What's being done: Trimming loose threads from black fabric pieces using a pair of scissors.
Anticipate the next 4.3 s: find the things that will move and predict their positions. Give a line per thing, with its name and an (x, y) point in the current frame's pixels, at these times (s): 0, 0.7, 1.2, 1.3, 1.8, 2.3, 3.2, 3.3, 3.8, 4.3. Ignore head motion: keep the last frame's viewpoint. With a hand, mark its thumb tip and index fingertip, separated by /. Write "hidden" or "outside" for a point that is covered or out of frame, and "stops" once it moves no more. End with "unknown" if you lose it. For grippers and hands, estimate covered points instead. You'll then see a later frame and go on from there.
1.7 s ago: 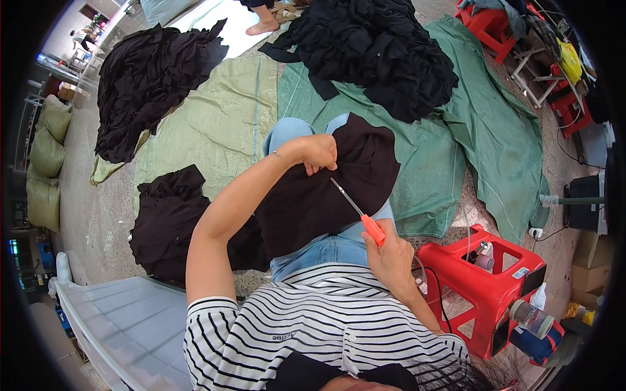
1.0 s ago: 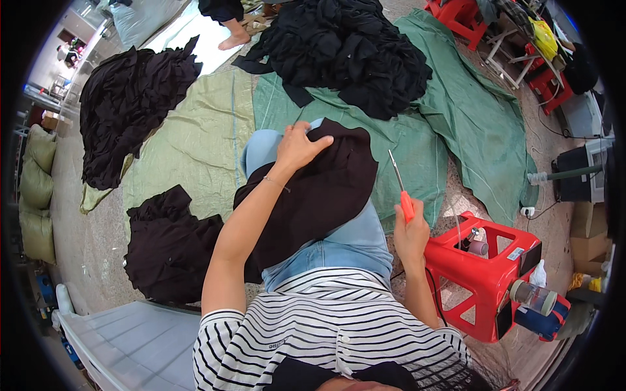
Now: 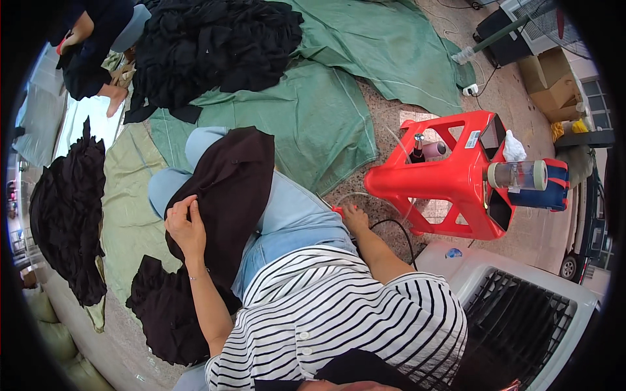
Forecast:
dark brown garment: (225, 195) (223, 202) (213, 220) (212, 226) (215, 229) (201, 244) (206, 234) (206, 233) (212, 225) (220, 221)
left hand: (194, 203)/(193, 198) (211, 206)/(204, 202) (199, 210)/(192, 206) (210, 218)/(207, 219) (198, 210)/(205, 208) (207, 189)/(203, 192) (239, 213)/(243, 216) (241, 214)/(245, 218) (246, 219)/(250, 223) (255, 225)/(255, 226)
right hand: (342, 218)/(342, 205) (310, 145)/(309, 130) (211, 171)/(193, 172) (208, 172)/(190, 174) (221, 203)/(219, 199) (232, 209)/(233, 191) (249, 221)/(245, 218) (250, 221)/(246, 220) (256, 223)/(247, 222) (261, 229)/(254, 230)

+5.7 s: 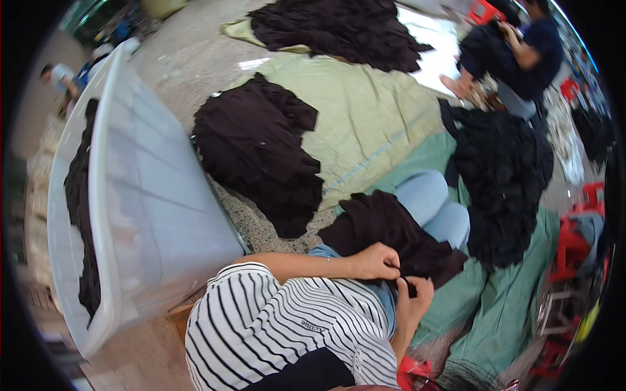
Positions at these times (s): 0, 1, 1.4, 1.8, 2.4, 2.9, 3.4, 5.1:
dark brown garment: (391, 237) (390, 229) (391, 234) (392, 236) (393, 240) (395, 248) stops
left hand: (398, 275)/(395, 273) (410, 262)/(410, 255) (399, 272)/(395, 273) (393, 273)/(387, 275) (386, 275)/(382, 276) (375, 269)/(370, 270) (371, 266)/(368, 268) (379, 273)/(374, 276)
right hand: (400, 280)/(406, 281) (399, 285)/(403, 279) (397, 281)/(401, 279) (392, 284)/(396, 278) (385, 285)/(390, 282) (375, 282)/(382, 281) (371, 279)/(377, 278) (377, 286)/(383, 283)

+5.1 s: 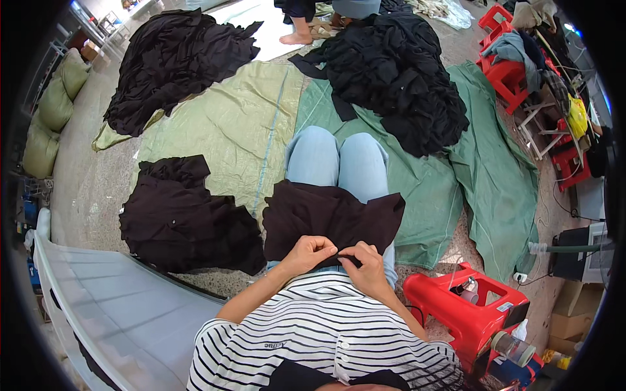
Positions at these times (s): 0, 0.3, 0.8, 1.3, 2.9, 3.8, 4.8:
left hand: (335, 248)/(334, 254) (329, 240)/(329, 243) (332, 245)/(330, 247) (325, 249)/(324, 252) (350, 235)/(342, 242) (344, 235)/(336, 236) (332, 252)/(330, 250)

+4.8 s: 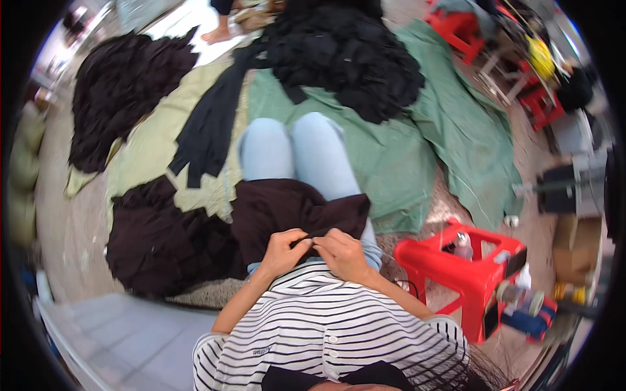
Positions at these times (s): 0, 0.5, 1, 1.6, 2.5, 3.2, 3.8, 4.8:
dark brown garment: (293, 215) (283, 216) (271, 214) (294, 219) (82, 125) hidden hidden hidden
left hand: (311, 242)/(309, 240) (323, 238)/(324, 234) (332, 223)/(330, 223) (339, 262)/(348, 216) (63, 124)/(42, 113) (269, 225)/(269, 219) (260, 253)/(259, 249) outside
right hand: (318, 248)/(317, 242) (334, 236)/(333, 232) (330, 228)/(331, 202) (282, 174)/(295, 155) (364, 171)/(359, 151) (345, 186)/(340, 163) (361, 84)/(354, 72) (310, 89)/(303, 86)

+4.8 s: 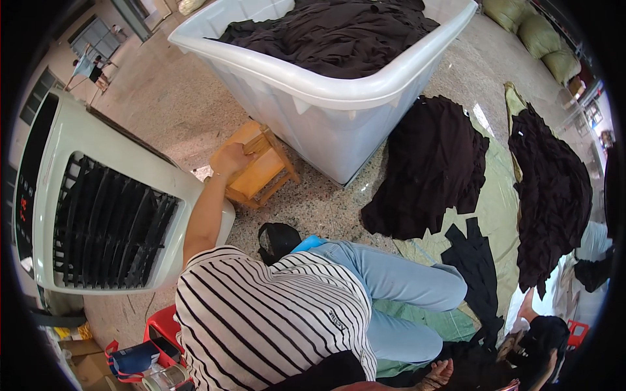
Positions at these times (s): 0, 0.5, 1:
small wooden stool: (254, 164) (292, 190) hidden
left hand: (252, 153)/(242, 146) (275, 172)/(269, 170) (406, 234)/(423, 228)
right hand: (441, 367)/(446, 363) (435, 349)/(439, 346) (400, 341)/(408, 345)

